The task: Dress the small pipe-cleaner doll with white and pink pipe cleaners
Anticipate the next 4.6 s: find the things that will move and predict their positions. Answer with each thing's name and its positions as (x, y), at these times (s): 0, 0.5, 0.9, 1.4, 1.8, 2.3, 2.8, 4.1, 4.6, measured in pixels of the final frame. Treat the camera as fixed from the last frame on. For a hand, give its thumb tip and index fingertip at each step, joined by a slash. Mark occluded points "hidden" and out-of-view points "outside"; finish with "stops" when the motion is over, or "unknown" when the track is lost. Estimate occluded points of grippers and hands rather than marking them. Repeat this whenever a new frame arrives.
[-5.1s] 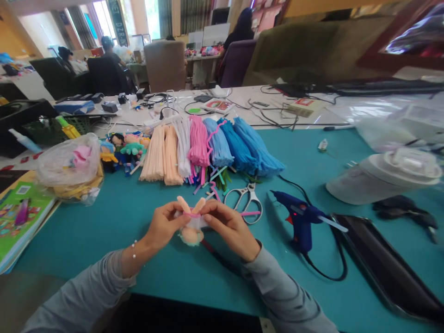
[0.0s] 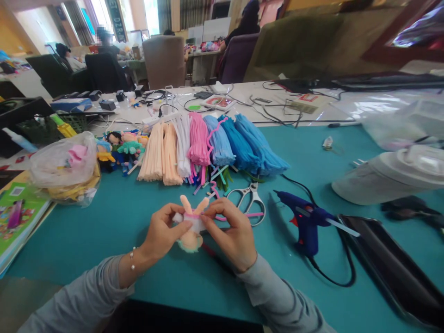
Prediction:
small pipe-cleaner doll with mint hair: (191, 226) (189, 231) (188, 230) (180, 227) (184, 236) (192, 214) (185, 207) stops
pink pipe cleaner: (221, 218) (248, 216) (246, 216) (209, 215) (243, 217) (248, 217) (217, 219) (237, 216) (237, 216)
left hand: (191, 222)/(185, 215) (192, 225)/(189, 220) (192, 223)/(187, 216) (179, 217)/(177, 216) (188, 223)/(180, 222) (179, 209)/(184, 202) (184, 210)/(182, 203) (187, 212)/(183, 206) (183, 210)/(179, 201)
right hand: (203, 213)/(206, 220) (200, 217)/(198, 225) (203, 218)/(196, 220) (216, 216)/(218, 221) (204, 235)/(195, 234) (201, 213)/(202, 213) (226, 217)/(226, 223) (191, 217)/(193, 225) (201, 210)/(194, 221)

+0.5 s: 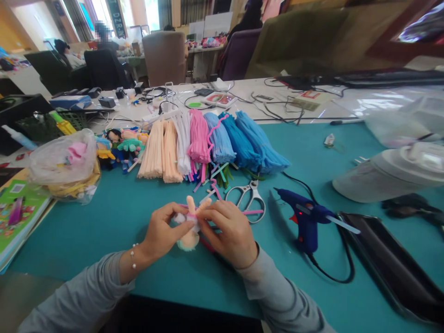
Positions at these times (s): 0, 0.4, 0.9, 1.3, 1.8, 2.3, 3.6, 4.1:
small pipe-cleaner doll with mint hair: (189, 228) (188, 227) (180, 224) (183, 233) (192, 211) (185, 204) stops
pink pipe cleaner: (248, 213) (246, 213) (209, 212) (243, 214) (248, 214) (217, 216) (237, 213) (238, 213)
left hand: (192, 222)/(189, 217) (192, 220)/(187, 214) (179, 214)/(177, 213) (188, 221)/(180, 220) (179, 206)/(184, 199) (184, 207)/(182, 200) (187, 210)/(183, 203) (183, 207)/(179, 199)
right hand: (200, 215)/(198, 222) (203, 215)/(196, 217) (216, 213)/(218, 218) (204, 232)/(195, 231) (201, 210)/(202, 210) (226, 215)/(226, 220) (191, 214)/(193, 222) (201, 207)/(194, 218)

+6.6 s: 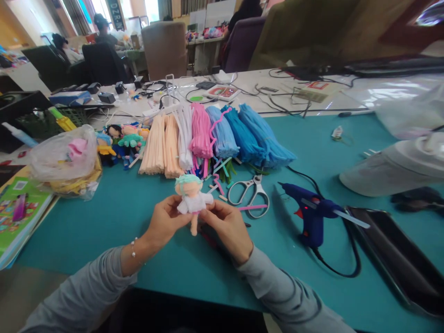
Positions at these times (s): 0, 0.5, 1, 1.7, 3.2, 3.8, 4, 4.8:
small pipe-cleaner doll with mint hair: (192, 201) (189, 201) (186, 196) (157, 182) (154, 241) (155, 245) (156, 245) (156, 251)
pink pipe cleaner: (242, 208) (241, 208) (244, 210) (221, 214) (197, 286) (194, 279) (193, 279) (188, 282)
left hand: (195, 215)/(188, 204) (193, 212)/(189, 198) (189, 202)/(185, 194) (162, 188)/(156, 181) (164, 251)/(165, 240) (165, 257)/(161, 245) (167, 259)/(161, 248) (172, 266)/(169, 243)
right hand: (196, 208)/(202, 215) (194, 209)/(200, 217) (198, 204)/(198, 211) (258, 196)/(252, 200) (211, 292)/(208, 295) (200, 285)/(204, 306) (199, 285)/(201, 301) (197, 291)/(198, 315)

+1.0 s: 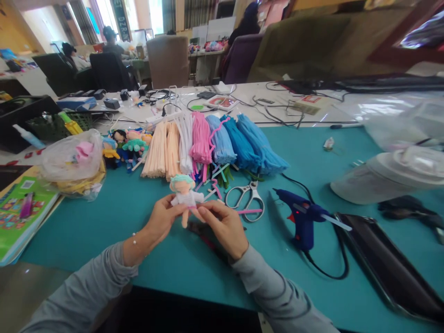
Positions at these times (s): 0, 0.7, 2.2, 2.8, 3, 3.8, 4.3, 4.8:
small pipe-cleaner doll with mint hair: (186, 198) (159, 184) (155, 238) (156, 242) (157, 243) (157, 248) (160, 249) (162, 252)
pink pipe cleaner: (239, 212) (218, 216) (195, 276) (193, 273) (191, 273) (187, 276) stops
left hand: (189, 204)/(185, 196) (163, 190)/(158, 183) (165, 247)/(165, 239) (166, 253)/(162, 243) (168, 254)/(162, 245) (172, 260)/(169, 241) (176, 263)/(169, 245) (179, 269)/(170, 248)
right hand: (197, 206)/(197, 212) (252, 199)/(247, 203) (207, 281)/(204, 285) (197, 278)/(201, 298) (196, 279)/(198, 294) (194, 284)/(195, 306) (190, 281)/(187, 284) (190, 278)/(192, 297)

